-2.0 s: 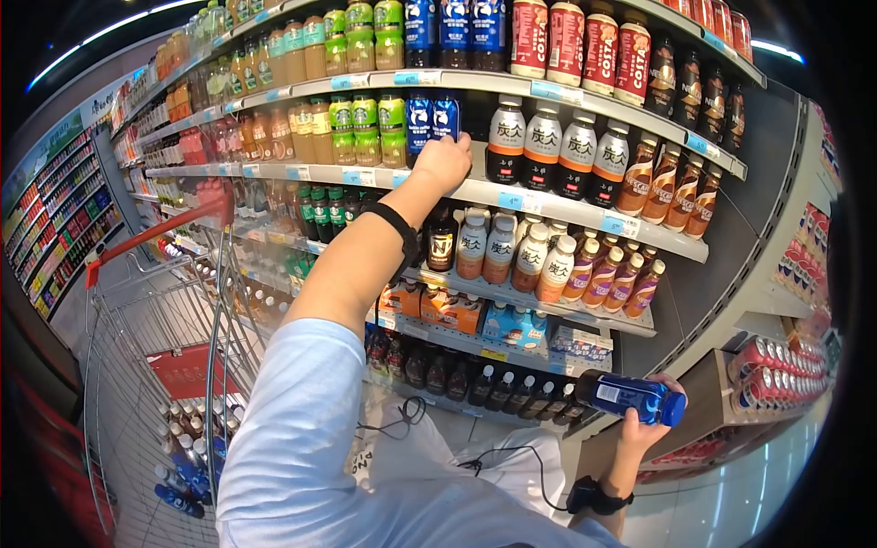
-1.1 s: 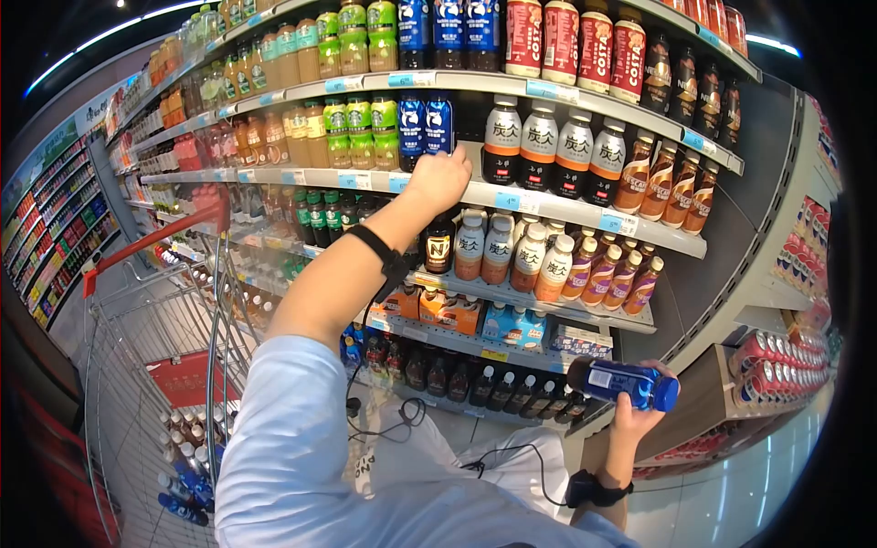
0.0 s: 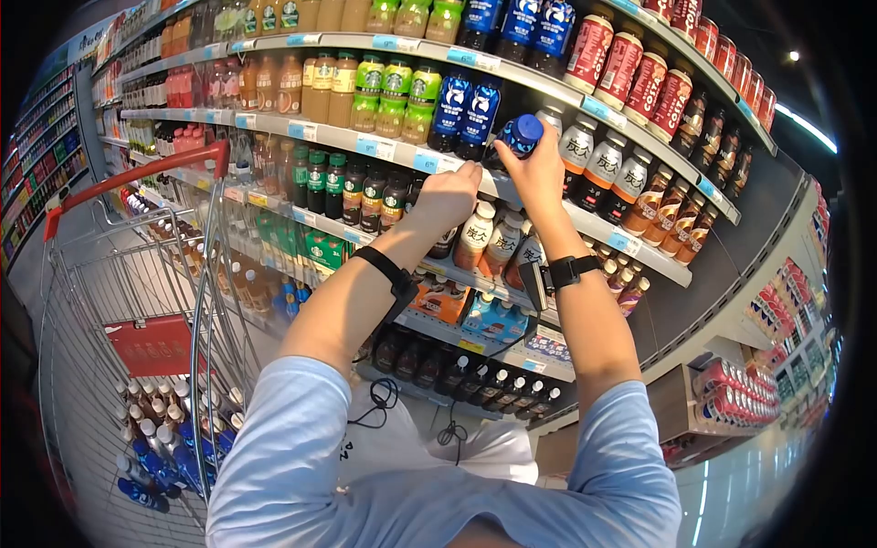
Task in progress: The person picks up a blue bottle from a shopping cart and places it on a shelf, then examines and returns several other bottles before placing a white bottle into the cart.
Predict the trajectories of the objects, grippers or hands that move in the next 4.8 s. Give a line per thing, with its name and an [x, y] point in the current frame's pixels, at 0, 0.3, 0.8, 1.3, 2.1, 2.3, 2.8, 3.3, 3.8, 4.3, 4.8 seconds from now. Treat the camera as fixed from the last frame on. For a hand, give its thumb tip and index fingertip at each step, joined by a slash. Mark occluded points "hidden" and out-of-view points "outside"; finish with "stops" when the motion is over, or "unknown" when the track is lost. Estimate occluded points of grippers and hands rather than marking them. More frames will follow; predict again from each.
blue coffee bottle: [513, 142] [514, 135] [519, 118] [516, 125] [513, 135] [511, 138] [511, 139] [508, 131] stops
left hand: [469, 194]/[476, 169] [479, 184]/[478, 162] [513, 137]/[503, 96] [511, 116]/[508, 98] [512, 118]/[529, 96] [521, 125]/[536, 100] [523, 133]/[535, 105] [482, 116]/[492, 88] [486, 120]/[506, 89] [485, 126]/[505, 95] [482, 128]/[502, 91]
right hand: [498, 144]/[538, 119] [502, 125]/[544, 107] [504, 113]/[542, 111] [508, 113]/[535, 114] [578, 234]/[580, 217] [590, 332]/[589, 322] [553, 398]/[547, 397] [540, 400]/[536, 398] [539, 399]/[534, 397] unknown

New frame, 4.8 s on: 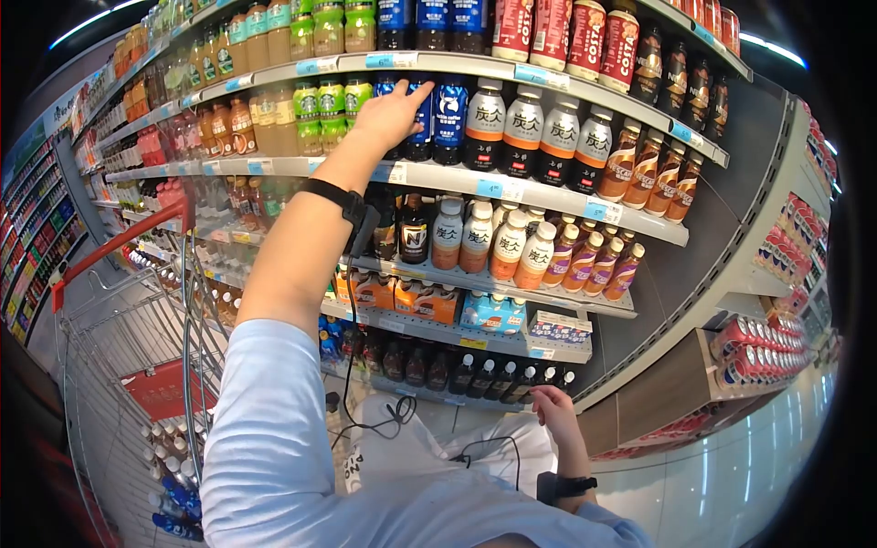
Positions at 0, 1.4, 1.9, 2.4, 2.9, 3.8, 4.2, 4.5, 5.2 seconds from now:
left hand: [418, 127]/[431, 83] [328, 355]/[346, 314] [350, 385]/[371, 353] [329, 386]/[339, 359] [293, 384]/[299, 356] [304, 403]/[322, 378] [322, 384]/[342, 354] [336, 372]/[357, 344] [332, 363]/[350, 337]
right hand: [536, 393]/[529, 391] [488, 389]/[485, 389] [290, 421]/[274, 413] [170, 528]/[142, 492] [149, 518]/[131, 500] outside outside outside outside

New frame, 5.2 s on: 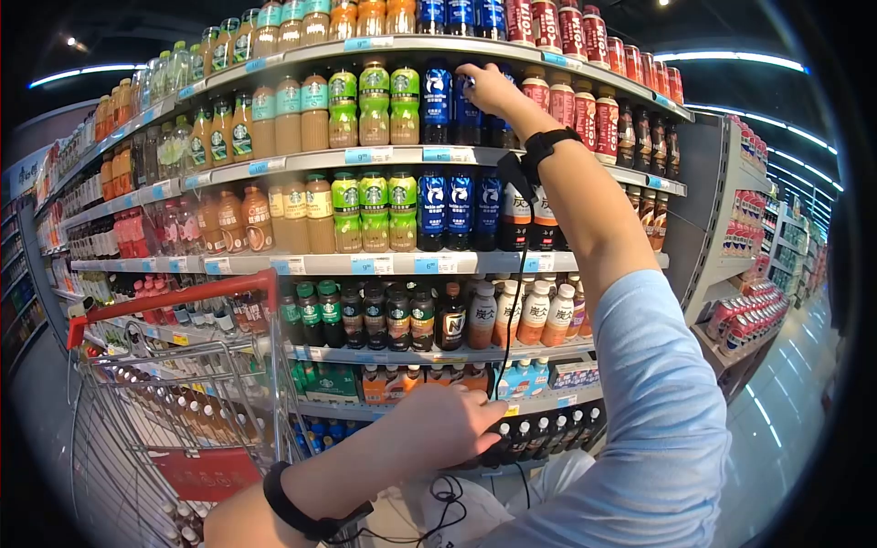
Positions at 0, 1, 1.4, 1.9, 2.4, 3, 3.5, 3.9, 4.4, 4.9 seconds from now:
blue coffee bottle: [499, 126] [499, 126] [499, 126] [503, 108] [502, 109] [500, 108] [502, 115] [502, 115] [502, 115] hidden
left hand: [490, 439]/[498, 410] [485, 435]/[483, 414] [484, 435]/[483, 411] [478, 435]/[474, 416] [481, 434]/[475, 418] [480, 435]/[469, 420] [476, 434]/[480, 415] [470, 442]/[468, 425] [476, 450]/[471, 431] [496, 542]/[488, 530]
right hand: [465, 89]/[456, 69] [435, 88]/[428, 66] [473, 68]/[469, 57] [507, 82]/[493, 62] [505, 92]/[495, 70] [504, 100]/[487, 72] [526, 186]/[523, 158] [567, 406]/[562, 398] [587, 424]/[583, 419] [566, 465]/[561, 460]

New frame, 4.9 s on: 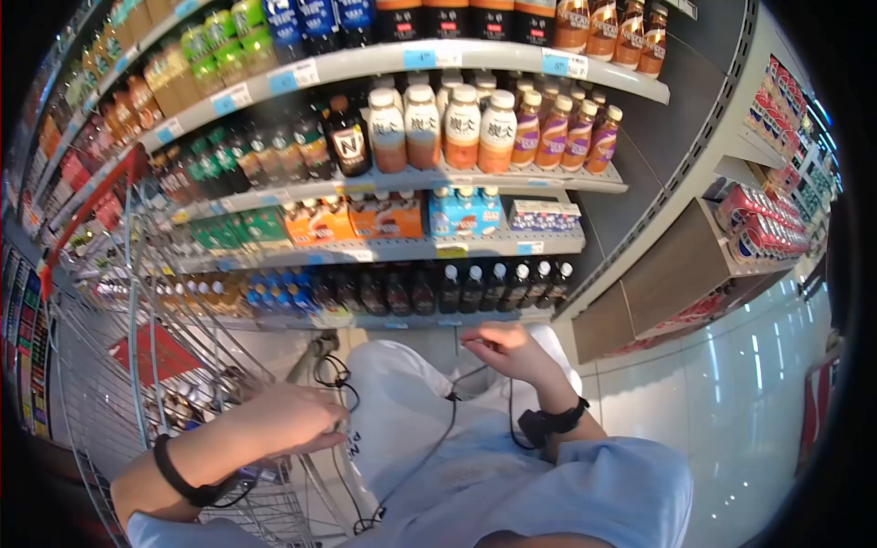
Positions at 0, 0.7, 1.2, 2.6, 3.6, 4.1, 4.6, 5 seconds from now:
white and orange coffee bottle: [497, 132] [498, 133] [497, 134] [297, 387] [171, 508] [189, 503] [185, 489] hidden
left hand: [339, 441]/[339, 421] [348, 440]/[343, 411] [345, 444]/[342, 415] [323, 467]/[293, 342] [174, 493]/[162, 505] [194, 494]/[176, 501] [200, 502]/[203, 507] [162, 492]/[162, 492]
right hand: [471, 349]/[467, 340] [501, 129]/[502, 110] [489, 110]/[497, 90] [357, 456]/[334, 457] [270, 537]/[247, 541] [265, 528]/[242, 530] [271, 514]/[245, 516] [287, 468]/[262, 464]

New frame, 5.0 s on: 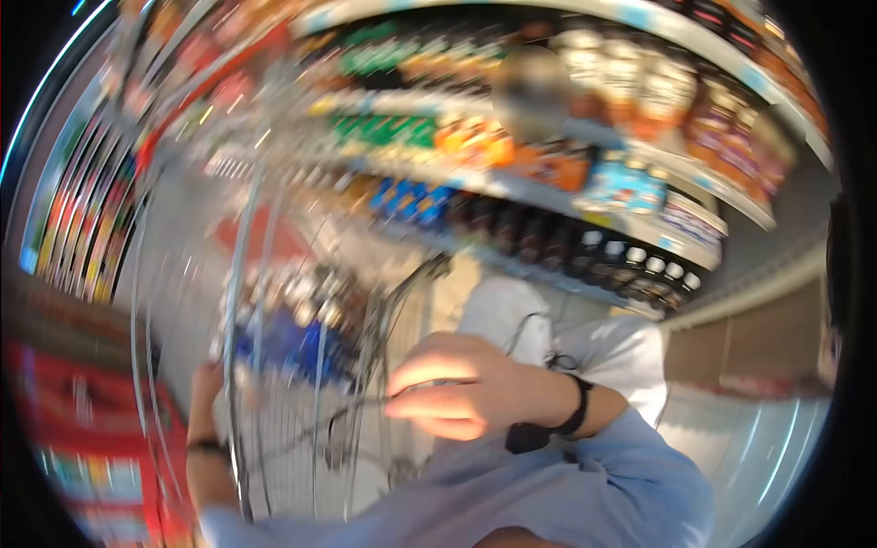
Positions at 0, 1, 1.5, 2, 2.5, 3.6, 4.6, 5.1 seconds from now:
white and orange coffee bottle: [665, 96] [658, 101] [664, 125] [489, 351] [456, 315] [228, 389] [281, 397] [281, 397]
left hand: [219, 371]/[218, 371] [501, 442]/[535, 420] [498, 426]/[531, 398] [489, 402]/[502, 291] [480, 385]/[504, 310] [223, 379]/[222, 384] [170, 190]/[173, 178] [533, 369]/[552, 352]
right hand: [411, 411]/[394, 407] [657, 73]/[662, 51] [658, 129]/[662, 110] [518, 379]/[503, 374] [526, 412]/[532, 402] [414, 469]/[399, 474] [478, 422]/[485, 414] [526, 370]/[529, 355]

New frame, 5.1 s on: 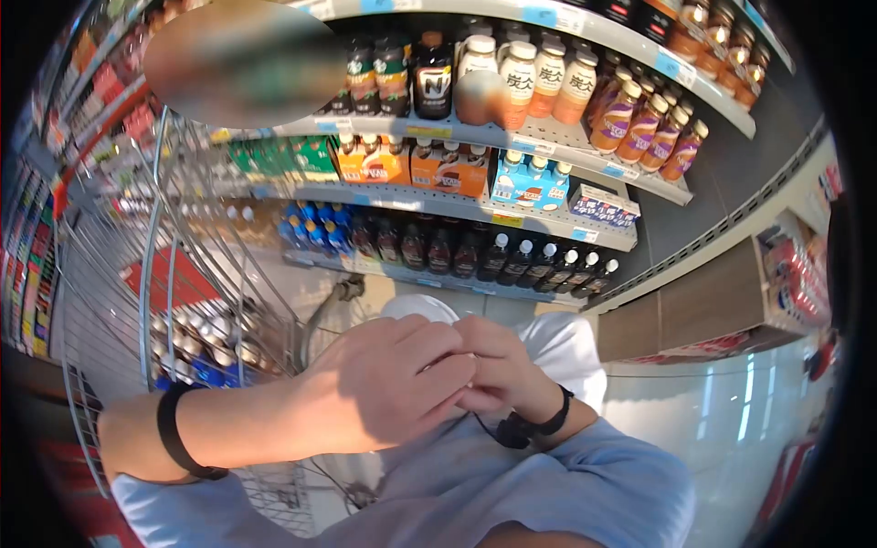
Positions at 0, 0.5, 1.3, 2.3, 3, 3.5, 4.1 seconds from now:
white and orange coffee bottle: [515, 86] [515, 86] [526, 93] [439, 335] hidden hidden hidden
left hand: [447, 391]/[461, 372] [450, 448]/[455, 437] [445, 400]/[460, 377] [443, 407]/[467, 299] [23, 358]/[29, 345] unknown
right hand: [443, 389]/[442, 375] [438, 281]/[430, 276] [529, 65]/[540, 50] [498, 378]/[507, 362] [456, 520]/[464, 504] [362, 521]/[352, 524] [349, 499]/[333, 507]

